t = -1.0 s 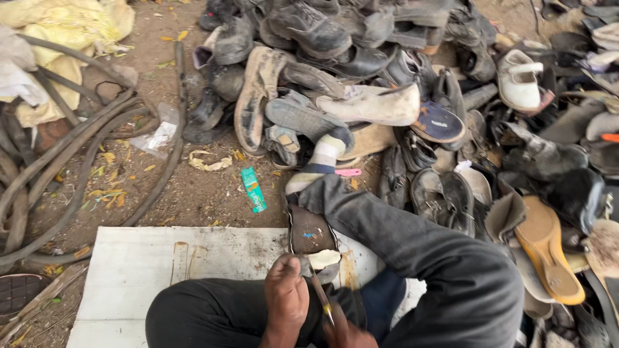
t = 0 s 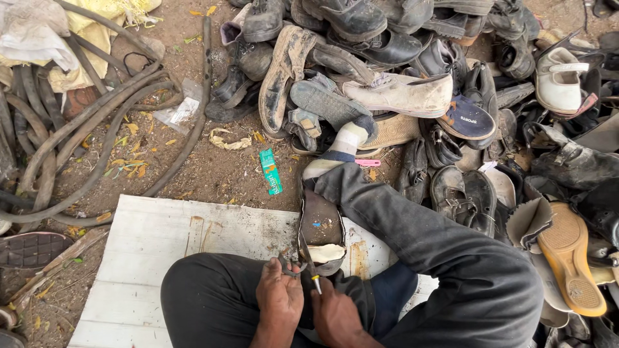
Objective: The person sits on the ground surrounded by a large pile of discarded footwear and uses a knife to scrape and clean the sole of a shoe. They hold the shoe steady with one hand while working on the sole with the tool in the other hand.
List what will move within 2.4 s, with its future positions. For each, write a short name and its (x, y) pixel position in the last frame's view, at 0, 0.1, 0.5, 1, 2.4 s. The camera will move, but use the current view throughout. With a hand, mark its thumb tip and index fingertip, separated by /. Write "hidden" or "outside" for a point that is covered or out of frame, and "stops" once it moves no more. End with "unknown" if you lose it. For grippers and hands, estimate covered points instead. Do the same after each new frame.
knife with yellow band: (313, 273) (313, 277) (309, 281) (297, 291) (374, 243)
brown shoe sole with white patch: (322, 230) (322, 230) (322, 230) (322, 230) (335, 234)
gray strip of shoe upper: (289, 270) (289, 268) (288, 269) (293, 321) hidden
left hand: (273, 257)/(278, 259) (274, 258)/(278, 260) (271, 262)/(276, 267) (266, 298)/(274, 298) (345, 275)/(339, 259)
right hand: (317, 296)/(323, 290) (314, 305)/(321, 286) (306, 301)/(314, 288) (300, 312)/(302, 296) (375, 269)/(373, 257)

